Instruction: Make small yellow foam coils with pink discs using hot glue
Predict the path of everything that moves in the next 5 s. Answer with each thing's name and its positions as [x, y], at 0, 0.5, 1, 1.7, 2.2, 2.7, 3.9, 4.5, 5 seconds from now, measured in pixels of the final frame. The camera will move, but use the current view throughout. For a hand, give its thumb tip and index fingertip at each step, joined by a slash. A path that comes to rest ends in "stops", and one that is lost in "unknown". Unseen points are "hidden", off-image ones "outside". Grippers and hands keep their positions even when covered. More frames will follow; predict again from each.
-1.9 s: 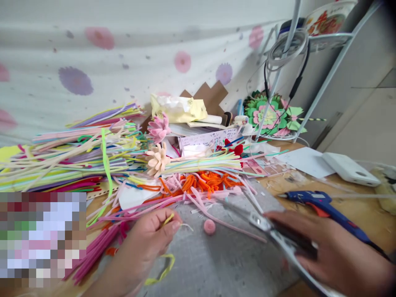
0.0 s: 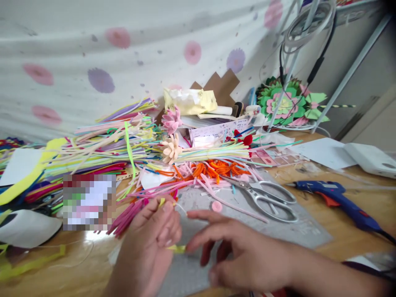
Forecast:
yellow foam strip: [176, 248] [193, 237] [203, 229] [203, 216] [211, 207] [208, 214] [214, 215] stops
short white string: [181, 207] [143, 225] [145, 224] stops
left hand: [177, 202]/[166, 222] [129, 226]/[127, 231] unknown

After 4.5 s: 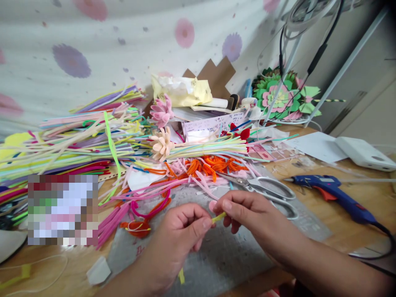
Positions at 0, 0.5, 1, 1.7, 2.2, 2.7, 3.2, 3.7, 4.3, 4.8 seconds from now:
yellow foam strip: [217, 219] [215, 220] [212, 214] [214, 216] [209, 211] [204, 206] [200, 202] [186, 250] [190, 261] [183, 266]
peach pipe-cleaner flower: [161, 143] [161, 143] [161, 143] [161, 144] [181, 141] [166, 147] stops
right hand: [217, 206]/[219, 220] [217, 209]/[225, 220] [221, 203]/[226, 212] [174, 144]/[173, 140] [183, 139]/[182, 135] [174, 124]/[175, 120] [201, 168]/[203, 176] [234, 249]/[248, 250] [213, 207]/[221, 218] [213, 211]/[216, 217]

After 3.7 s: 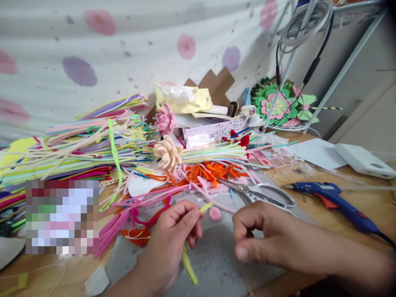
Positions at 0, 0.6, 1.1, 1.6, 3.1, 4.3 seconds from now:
yellow foam strip: [187, 260] [191, 272] [184, 277] [191, 274] [187, 253] [187, 254]
thin white string: hidden [221, 218] [221, 214] [213, 222] [221, 198] [218, 193]
left hand: [201, 209]/[202, 220] [213, 224]/[210, 237] [211, 224]/[209, 232] [213, 227]/[210, 234] [198, 206]/[196, 218] [200, 205]/[198, 215]
right hand: [236, 259]/[249, 260] [214, 215]/[222, 226] [214, 220]/[217, 225] [214, 224]/[218, 231] [226, 196]/[226, 203] [227, 191]/[228, 196]

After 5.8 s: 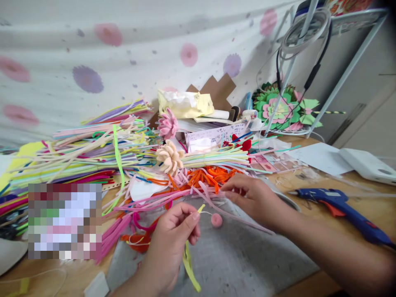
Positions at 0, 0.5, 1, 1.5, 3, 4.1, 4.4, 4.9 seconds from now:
yellow foam strip: [188, 262] [188, 267] [191, 271] [186, 279] [194, 271] [192, 268] [192, 273] [194, 274]
left hand: [200, 211]/[199, 219] [205, 216]/[204, 225] [205, 213]/[201, 220] [202, 221]/[201, 225] [208, 223]/[208, 223] [206, 223]/[202, 229] [206, 224]/[202, 231] [210, 227]/[207, 232]
right hand: [224, 195]/[218, 196] [213, 216]/[217, 222] [209, 220]/[215, 225] [202, 231]/[209, 240] [211, 218]/[210, 226] [210, 229]/[209, 236] [211, 224]/[208, 231] [214, 225]/[212, 233]

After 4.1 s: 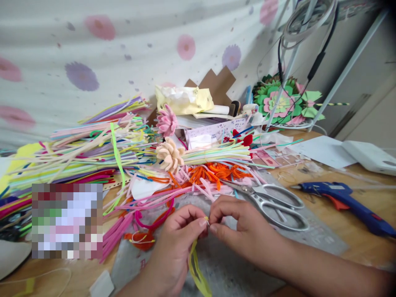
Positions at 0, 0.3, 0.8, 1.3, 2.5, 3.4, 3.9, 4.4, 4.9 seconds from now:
yellow foam strip: [196, 266] [196, 271] [198, 272] [199, 275] [200, 277] [201, 279] [196, 265] [197, 266] [189, 259]
blue hot glue gun: [338, 195] [338, 195] [338, 195] [338, 195] [338, 195] [338, 195] [338, 185] [338, 177] [272, 204]
left hand: [209, 219]/[205, 226] [209, 221]/[205, 228] [212, 224]/[210, 229] [213, 227]/[210, 233] [217, 223]/[217, 232] [219, 231]/[218, 241] [212, 216]/[209, 231] [210, 214]/[207, 226] [199, 210]/[199, 222]
right hand: [213, 225]/[212, 233] [214, 221]/[211, 228] [217, 222]/[215, 230] [220, 225]/[213, 234] [244, 208]/[238, 210] [221, 228]/[223, 232] unknown

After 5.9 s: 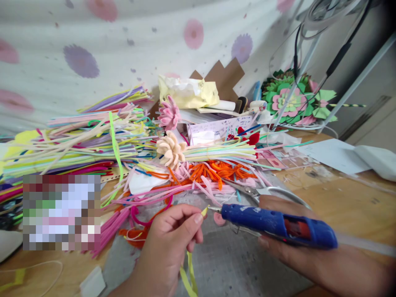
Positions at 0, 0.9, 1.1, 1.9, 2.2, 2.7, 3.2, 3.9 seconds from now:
blue hot glue gun: [280, 226] [314, 174] [334, 184] [333, 192] stops
thin white string: [246, 233] [246, 233] [246, 233] hidden hidden [224, 211] [214, 210] [214, 213]
left hand: [204, 214]/[206, 221] [203, 214]/[202, 224] [209, 215]/[206, 222] [205, 212]/[204, 220] [205, 211]/[204, 220] [207, 214]/[208, 219] [207, 215]/[209, 223] [207, 216]/[205, 230]
right hand: [266, 229]/[279, 240] [297, 183]/[303, 187] [322, 178]/[328, 187] [247, 234]/[244, 237] [246, 228]/[245, 233] [233, 216]/[233, 225] [218, 217]/[221, 215] [221, 221]/[219, 221]

